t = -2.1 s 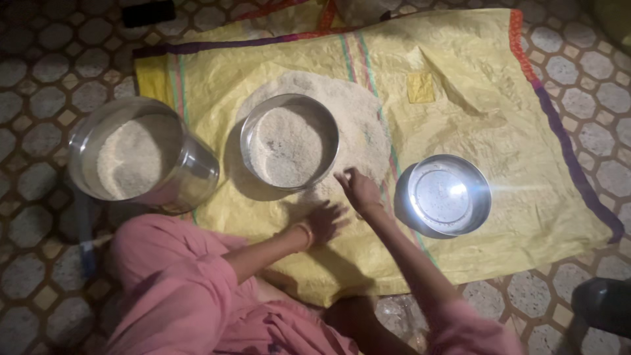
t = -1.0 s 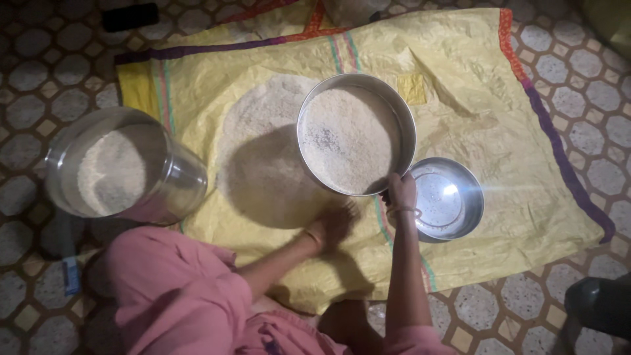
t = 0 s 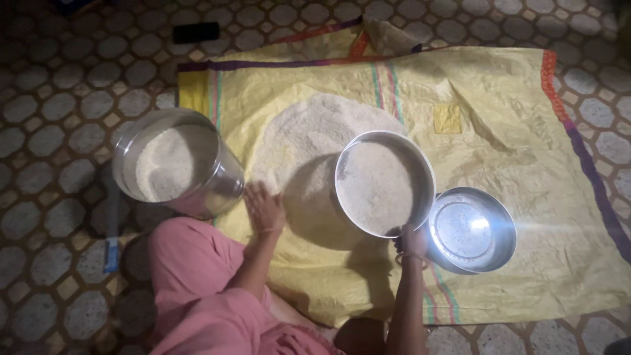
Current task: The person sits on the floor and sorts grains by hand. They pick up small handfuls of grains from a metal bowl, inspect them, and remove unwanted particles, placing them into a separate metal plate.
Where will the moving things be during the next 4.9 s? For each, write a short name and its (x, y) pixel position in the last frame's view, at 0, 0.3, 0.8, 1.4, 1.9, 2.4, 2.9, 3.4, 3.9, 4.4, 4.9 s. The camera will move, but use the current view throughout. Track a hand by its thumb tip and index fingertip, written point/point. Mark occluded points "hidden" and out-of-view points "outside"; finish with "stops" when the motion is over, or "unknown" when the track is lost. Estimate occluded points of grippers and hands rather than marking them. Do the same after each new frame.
round metal sieve with grains: (385, 184) (368, 196) (323, 207) (341, 218) stops
left hand: (282, 192)/(260, 180) (297, 180)/(280, 167) (281, 188)/(290, 186) (293, 197)/(293, 191) (292, 195)/(294, 183) (301, 201)/(299, 181) (314, 228)/(311, 226) (329, 232)/(337, 210) (311, 211)/(320, 207) (320, 220)/(319, 219) (329, 227)/(329, 231)
right hand: (406, 225)/(399, 231) (400, 232)/(396, 235) (377, 219)/(379, 215) (397, 219)/(388, 215) (387, 221)/(385, 214) (385, 224)/(385, 219) stops

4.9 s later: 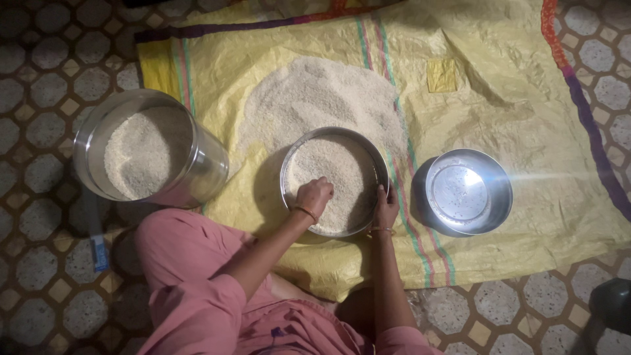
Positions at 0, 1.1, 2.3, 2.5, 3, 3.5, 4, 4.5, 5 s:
left hand: (329, 193)/(329, 196) (329, 195)/(327, 196) (321, 179)/(325, 175) (321, 182)/(326, 174) (326, 188)/(331, 174) (296, 160)/(288, 140) (287, 164)/(287, 150) (294, 165)/(294, 152) (293, 162)/(294, 150)
right hand: (381, 188)/(387, 179) (380, 188)/(385, 180) (372, 180)/(374, 171) (341, 184)/(341, 176) (342, 189)/(341, 185) (455, 200)/(457, 202) (389, 178)/(390, 177) (326, 207)/(322, 198) (329, 185)/(326, 181)

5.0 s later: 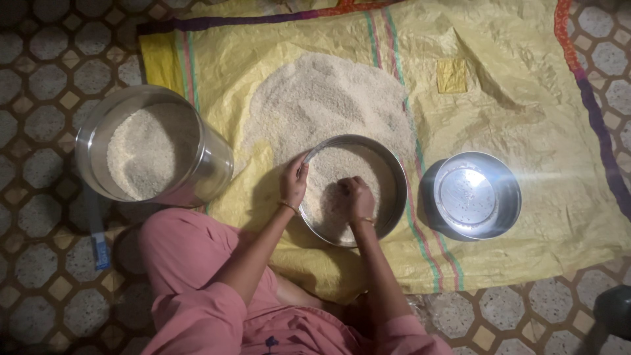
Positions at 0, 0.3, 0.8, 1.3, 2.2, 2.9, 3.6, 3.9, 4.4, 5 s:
right hand: (343, 188)/(340, 184) (341, 185)/(339, 180) (348, 196)/(351, 198) (360, 194)/(355, 197) (364, 176)/(366, 172) (331, 170)/(329, 166) (348, 190)/(346, 194) (438, 187)/(439, 195) (375, 181)/(378, 171) (342, 210)/(334, 204)

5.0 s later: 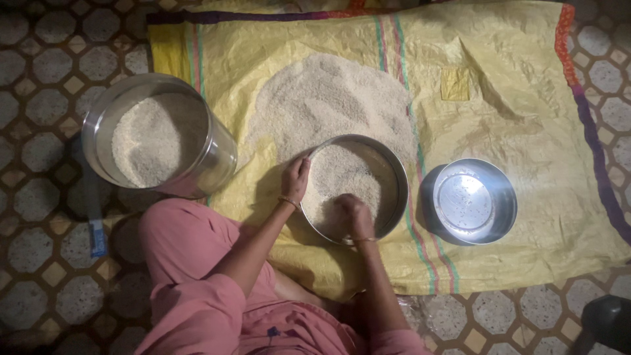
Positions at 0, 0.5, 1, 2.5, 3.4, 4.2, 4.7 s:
left hand: (307, 159)/(309, 153) (306, 159)/(307, 161) (303, 155)/(314, 147) (310, 156)/(322, 148) (314, 158)/(324, 149) stops
right hand: (343, 207)/(335, 201) (369, 195)/(365, 187) (361, 202)/(367, 185) (366, 195)/(361, 186) (312, 194)/(311, 191) (330, 187)/(327, 179) (389, 167)/(387, 160)

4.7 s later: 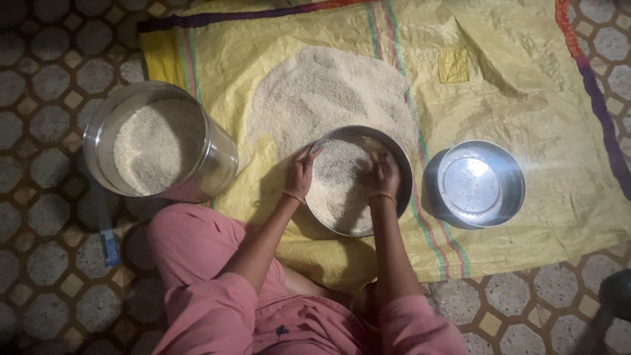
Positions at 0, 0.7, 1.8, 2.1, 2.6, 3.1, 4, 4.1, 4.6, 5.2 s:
right hand: (385, 158)/(384, 151) (382, 156)/(374, 154) (327, 151)/(323, 144) (328, 176)/(324, 180) (366, 172)/(365, 177) (324, 165)/(324, 163) (362, 165)/(369, 168) (372, 165)/(378, 170) (373, 180)/(377, 168) (341, 171)/(338, 161)

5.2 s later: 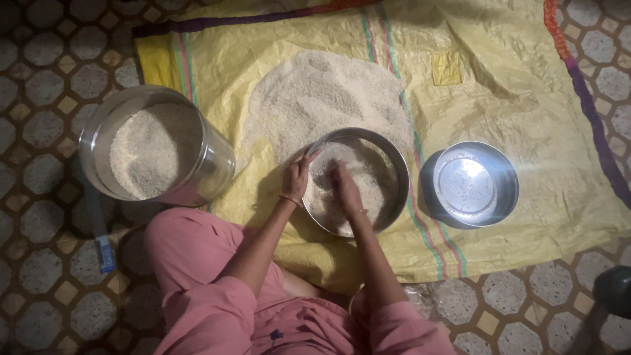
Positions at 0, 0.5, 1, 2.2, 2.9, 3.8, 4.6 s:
left hand: (307, 155)/(318, 149) (304, 154)/(317, 148) (309, 165)/(318, 144) (331, 166)/(319, 144) (308, 177)/(301, 164) (310, 159)/(311, 146) (306, 160)/(306, 147)
right hand: (339, 173)/(336, 163) (324, 187)/(326, 186) (372, 175)/(368, 177) (381, 139)/(383, 141) (373, 184)/(372, 180) (353, 181)/(345, 180) (352, 189)/(349, 199)

